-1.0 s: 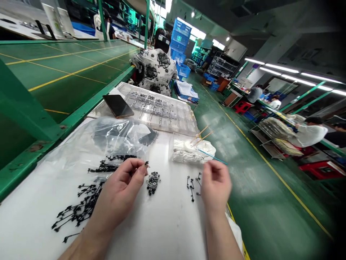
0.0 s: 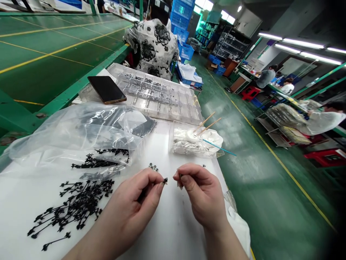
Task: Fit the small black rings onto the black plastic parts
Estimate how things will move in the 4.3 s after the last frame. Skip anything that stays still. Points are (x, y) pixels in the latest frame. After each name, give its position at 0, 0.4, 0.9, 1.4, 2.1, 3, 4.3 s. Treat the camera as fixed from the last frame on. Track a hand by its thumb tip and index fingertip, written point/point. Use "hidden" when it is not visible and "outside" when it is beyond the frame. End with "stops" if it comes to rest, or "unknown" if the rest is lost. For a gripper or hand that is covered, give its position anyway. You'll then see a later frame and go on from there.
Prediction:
thin blue brush: (219, 147) (219, 147) (219, 147) (219, 147) (219, 147) (222, 148) (200, 173)
black plastic stem part: (164, 181) (168, 186) (168, 185) (170, 189) (165, 191) (161, 179) (161, 183)
small black ring: hidden (173, 184) (171, 184) (172, 190) (171, 194) hidden hidden
left hand: (161, 183)/(163, 192) (165, 188)/(169, 198) (162, 187)/(171, 194) (159, 187)/(171, 191) (162, 185)/(158, 192) (161, 183)/(158, 181) (159, 184)/(162, 193)
right hand: (180, 176)/(177, 173) (172, 187)/(171, 182) (170, 188)/(171, 182) (167, 194)/(171, 193) (165, 200)/(169, 196) (244, 155)/(242, 161) (231, 161)/(228, 167)

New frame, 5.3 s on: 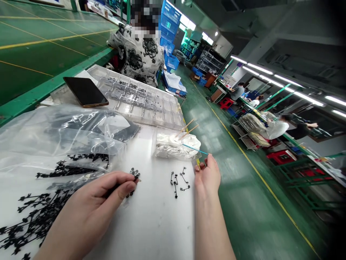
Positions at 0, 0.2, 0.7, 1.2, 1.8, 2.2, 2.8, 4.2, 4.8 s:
black plastic stem part: (135, 179) (132, 175) (132, 176) (140, 182) (146, 187) (145, 187) (143, 187) (176, 182) hidden
black plastic stem part: hidden hidden hidden hidden hidden hidden hidden (134, 184) (143, 184)
small black ring: hidden hidden hidden (147, 172) (149, 185) (148, 186) (151, 186) hidden hidden
left hand: (133, 184)/(129, 186) (130, 177)/(128, 180) (131, 180)/(135, 182) (138, 184)/(142, 191) (142, 188)/(145, 198) (141, 188)/(145, 197) (137, 186)/(139, 185) (137, 184)/(141, 171) (145, 183)/(153, 169)
right hand: (209, 152)/(209, 158) (214, 154)/(214, 158) (141, 177)/(134, 174) (150, 174)/(148, 174) (146, 189)/(149, 184) (146, 190)/(147, 186) (148, 189)/(152, 188) (174, 172)/(176, 161) (148, 191)/(142, 187)

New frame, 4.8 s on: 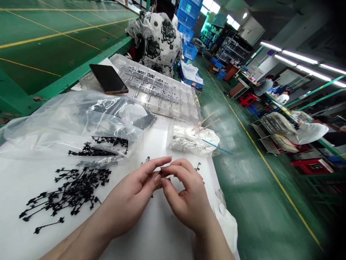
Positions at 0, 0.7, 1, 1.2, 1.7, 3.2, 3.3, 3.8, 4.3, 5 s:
thin blue brush: (217, 147) (217, 147) (217, 147) (217, 147) (217, 147) (217, 145) (218, 144) (224, 146) (200, 163) (198, 165)
black plastic stem part: (161, 173) (167, 171) (167, 176) (166, 180) (168, 177) (163, 174) (163, 174) (161, 171) stops
left hand: (163, 172)/(171, 159) (160, 170)/(165, 170) (166, 177)/(167, 188) (167, 179)/(167, 188) (168, 179)/(166, 190) (162, 179)/(159, 182) (161, 178)/(158, 181) (161, 174)/(158, 178) (155, 171)/(156, 176) (154, 174)/(158, 179)
right hand: (166, 181)/(161, 176) (175, 176)/(172, 174) (169, 181)/(164, 178) (169, 181)/(164, 177) (171, 176)/(166, 173) (239, 148)/(232, 151) (239, 148)/(233, 151) (248, 152)/(242, 153) (235, 157)/(230, 159) (233, 157)/(228, 160)

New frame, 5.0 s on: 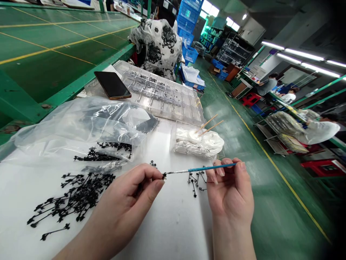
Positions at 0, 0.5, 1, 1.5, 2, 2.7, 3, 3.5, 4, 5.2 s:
thin blue brush: (202, 169) (223, 147) (220, 149) stops
black plastic stem part: (163, 176) (161, 176) (144, 160) (147, 159) (159, 171) (171, 183) (171, 183) (171, 184) (171, 185) (163, 182)
left hand: (158, 179)/(161, 184) (157, 181)/(155, 178) (146, 163)/(141, 163) (145, 162)/(144, 164) (157, 173)/(158, 178) (168, 185)/(170, 196) (167, 186)/(171, 196) (160, 184)/(172, 190) (166, 184)/(167, 190) (164, 184)/(158, 191)
right hand: (239, 161)/(234, 163) (244, 151)/(241, 157) (203, 164)/(206, 161) (153, 189)/(153, 190) (174, 173)/(172, 171) (175, 185)/(177, 182) (172, 186)/(172, 182) (169, 190)/(171, 182) (175, 189)/(179, 187) (239, 149)/(234, 156)

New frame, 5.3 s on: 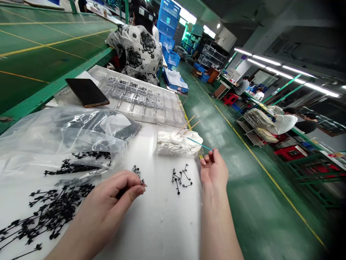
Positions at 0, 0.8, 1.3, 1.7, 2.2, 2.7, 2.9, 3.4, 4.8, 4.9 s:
thin blue brush: (200, 144) (176, 168) (175, 168) (178, 166) (201, 147) (197, 146) stops
black plastic stem part: (142, 183) (135, 179) (135, 179) (136, 180) (138, 182) (121, 167) hidden hidden (145, 185) (145, 185)
left hand: (143, 184)/(138, 195) (133, 179)/(132, 191) (135, 180)/(132, 192) (134, 182)/(132, 193) (135, 186)/(133, 193) (121, 171)/(117, 178) (124, 174)/(123, 184) (129, 175)/(128, 186) (142, 186)/(139, 199) (142, 186)/(139, 199)
right hand: (216, 146)/(214, 151) (204, 157)/(202, 160) (202, 157)/(199, 162) (205, 156)/(203, 159) (217, 147)/(214, 153) (163, 170)/(163, 170) (139, 189)/(137, 190) (141, 186)/(141, 189) (149, 187)/(151, 183) (147, 188)/(149, 186)

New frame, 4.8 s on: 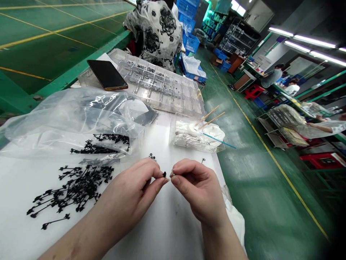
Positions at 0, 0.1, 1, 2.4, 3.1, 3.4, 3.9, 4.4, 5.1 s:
thin blue brush: (220, 141) (220, 141) (220, 141) (220, 141) (220, 141) (220, 141) (219, 140) (222, 140) (198, 161)
black plastic stem part: hidden hidden hidden (165, 172) (167, 172) (168, 172) (164, 172) (156, 163) (156, 165)
left hand: (161, 176)/(158, 189) (161, 176)/(158, 189) (160, 175)/(158, 184) (164, 166)/(171, 166) (169, 176)/(169, 180) (171, 174)/(168, 182) (165, 177)/(162, 175) (158, 168)/(154, 171) (155, 169)/(155, 176)
right hand: (169, 179)/(172, 174) (168, 179)/(170, 177) (166, 177)/(163, 179) (169, 177)/(163, 174) (172, 179)/(163, 170) (207, 158)/(207, 150) (241, 141)/(234, 148) (257, 148)/(250, 149) (239, 154)/(233, 156)

